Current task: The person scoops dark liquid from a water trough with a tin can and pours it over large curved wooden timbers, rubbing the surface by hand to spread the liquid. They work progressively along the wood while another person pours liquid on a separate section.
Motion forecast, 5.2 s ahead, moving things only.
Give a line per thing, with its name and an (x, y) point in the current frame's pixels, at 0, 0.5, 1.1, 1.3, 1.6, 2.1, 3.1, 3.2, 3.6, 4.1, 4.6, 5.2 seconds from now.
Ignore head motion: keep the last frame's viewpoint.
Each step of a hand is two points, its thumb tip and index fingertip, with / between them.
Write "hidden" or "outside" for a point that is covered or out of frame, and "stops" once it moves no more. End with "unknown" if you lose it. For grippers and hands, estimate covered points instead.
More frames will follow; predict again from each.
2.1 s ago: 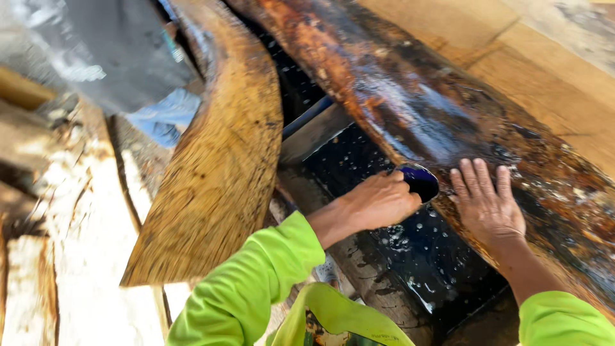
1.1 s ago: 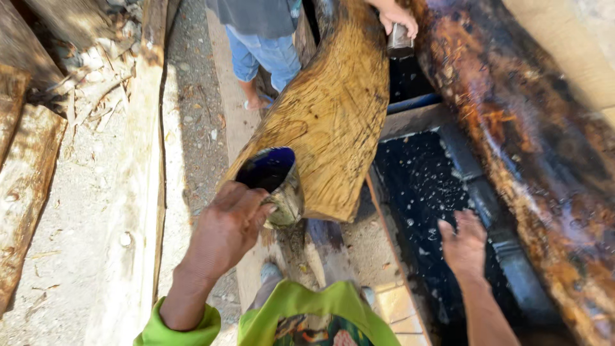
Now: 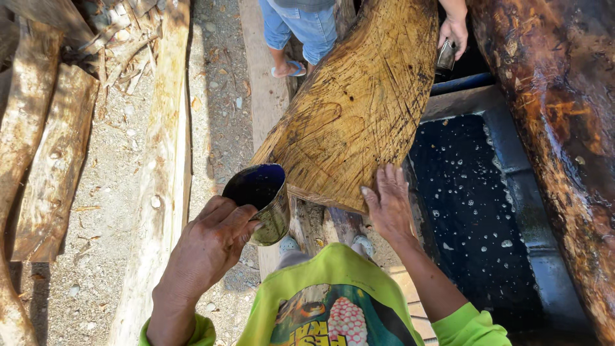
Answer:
ribbed tin can with blue interior: (260, 202) (275, 202) (268, 179) (267, 177) (269, 187) (275, 174) (281, 192) (282, 194) (291, 198) (288, 201) (297, 209) (276, 207)
left hand: (255, 229)/(254, 210) (276, 199)/(278, 191) (283, 156)/(281, 152) (285, 154)/(283, 150) (286, 166)/(282, 163) (295, 151)/(293, 145) (281, 198)/(282, 185) (281, 201)/(282, 187) (290, 203)/(292, 191) (296, 194)/(294, 187) (308, 196)/(306, 192) (291, 187)/(285, 186)
right hand: (363, 189)/(381, 168) (294, 136)/(303, 109) (306, 127)/(310, 107) (305, 126)/(310, 106) (306, 125)/(310, 106) (308, 125)/(310, 108) (301, 136)/(310, 107) (303, 139)/(310, 110) (311, 148)/(316, 121) (319, 161)/(324, 133) (326, 167)/(327, 142) (321, 165)/(322, 140)

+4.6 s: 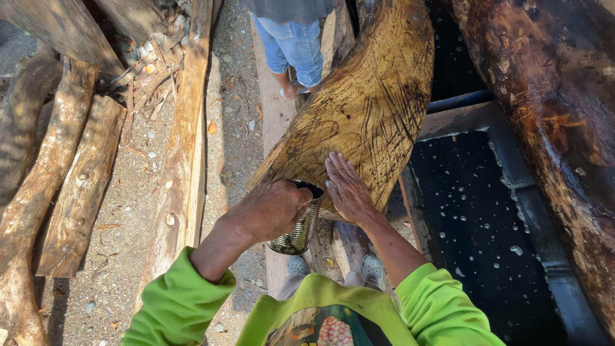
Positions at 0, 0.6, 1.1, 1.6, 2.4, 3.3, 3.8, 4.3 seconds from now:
ribbed tin can with blue interior: (296, 218) (277, 217) (282, 218) (305, 225) (304, 223) (293, 193) (292, 194) (297, 171)
left hand: (306, 206)/(305, 203) (291, 197)/(286, 198) (295, 201)/(290, 201) (321, 207)/(315, 205) (306, 223)/(306, 215) (291, 205)/(287, 193) (288, 203)/(286, 189) (298, 182)/(292, 174)

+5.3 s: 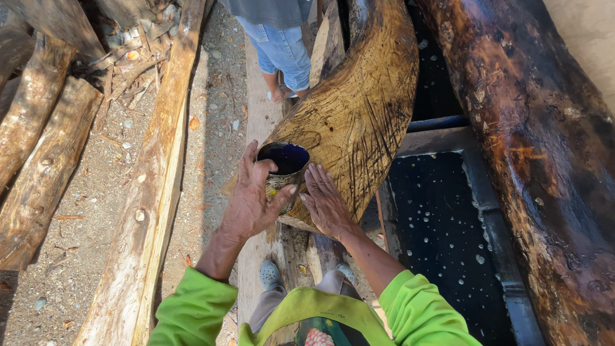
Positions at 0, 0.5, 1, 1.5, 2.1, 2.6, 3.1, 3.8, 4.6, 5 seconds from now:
ribbed tin can with blue interior: (283, 175) (233, 166) (161, 155) (224, 128) (274, 103) (297, 96) (306, 105) (312, 103) (300, 120) (292, 125)
left hand: (291, 189)/(272, 161) (252, 196)/(203, 137) (175, 189)/(138, 127) (218, 154)/(217, 97) (258, 122)/(277, 74) (277, 109)/(311, 72) (285, 118)/(324, 91) (291, 113)/(331, 90) (277, 125)/(319, 108) (270, 129)/(313, 114)
right hand: (303, 195)/(308, 169) (318, 194)/(323, 169) (335, 185)/(345, 167) (339, 198)/(355, 181) (340, 202)/(362, 200) (339, 166)/(363, 170) (343, 149)/(363, 152) (346, 129)/(365, 131) (327, 150)/(346, 139) (317, 158)/(338, 150)

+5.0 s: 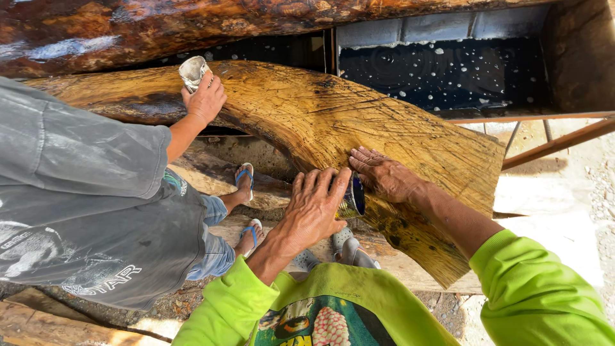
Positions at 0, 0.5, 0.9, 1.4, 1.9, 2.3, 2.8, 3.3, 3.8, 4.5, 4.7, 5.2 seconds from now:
ribbed tin can with blue interior: (348, 196) (328, 187) (341, 204) (355, 216) (360, 218) (364, 223) (330, 202) (359, 222) (333, 202) (359, 223) (373, 233) (387, 244)
left hand: (341, 226)/(345, 168) (326, 216)/(320, 162) (340, 231)/(332, 177) (354, 245)/(342, 191) (357, 248)/(344, 192) (363, 254)/(351, 197) (336, 229)/(312, 178) (360, 251)/(343, 196) (338, 229)/(314, 178) (361, 251)/(340, 198) (374, 262)/(359, 207) (387, 276)/(374, 217)
right hand: (361, 181)/(352, 157) (365, 180)/(359, 157) (364, 178)/(357, 157) (353, 179)/(350, 157) (348, 178)/(344, 155) stops

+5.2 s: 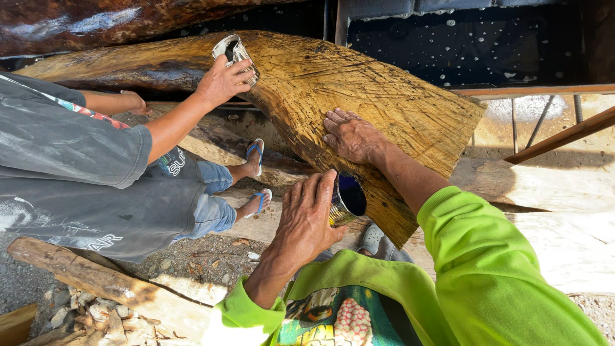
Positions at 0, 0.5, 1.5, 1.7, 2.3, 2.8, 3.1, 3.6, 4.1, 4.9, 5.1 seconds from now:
ribbed tin can with blue interior: (345, 199) (356, 204) (363, 209) (371, 215) (372, 217) (356, 203) (335, 185) (315, 170) (318, 165) (318, 161) (322, 164)
left hand: (344, 231)/(331, 169) (355, 236)/(342, 174) (363, 244)/(349, 178) (371, 250)/(356, 184) (371, 251)/(358, 184) (359, 237)/(340, 171) (341, 217)/(317, 156) (321, 198)/(293, 145) (324, 195)/(301, 139) (320, 192)/(300, 134) (324, 195)/(308, 135)

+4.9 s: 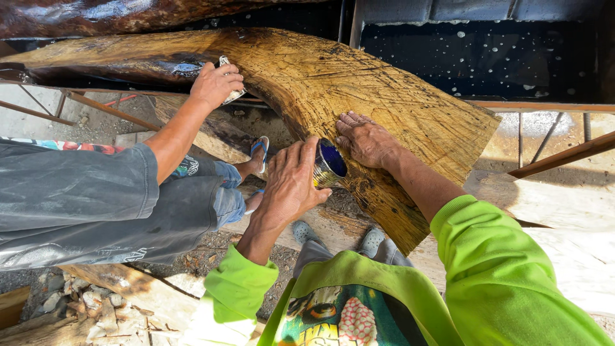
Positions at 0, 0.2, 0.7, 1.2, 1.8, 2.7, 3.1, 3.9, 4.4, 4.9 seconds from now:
ribbed tin can with blue interior: (328, 163) (332, 167) (325, 161) (300, 154) (297, 147) (290, 126) (294, 122) (294, 124) (305, 130) (303, 119)
left hand: (328, 194)/(313, 135) (331, 197)/(321, 137) (327, 192)/(308, 134) (309, 177)/(279, 131) (305, 172)/(276, 124) (292, 153)/(276, 101) (291, 149)/(289, 96) (285, 151)/(290, 97) (293, 159)/(300, 102) (292, 145)/(306, 93)
right hand: (337, 140)/(338, 120) (337, 139)/(338, 120) (337, 140)/(338, 120) (339, 139)/(340, 120) (339, 139)/(340, 121) (334, 126)/(338, 110) (340, 120)/(342, 105) (327, 127)/(331, 108) (328, 131)/(329, 109) (337, 118)/(347, 102)

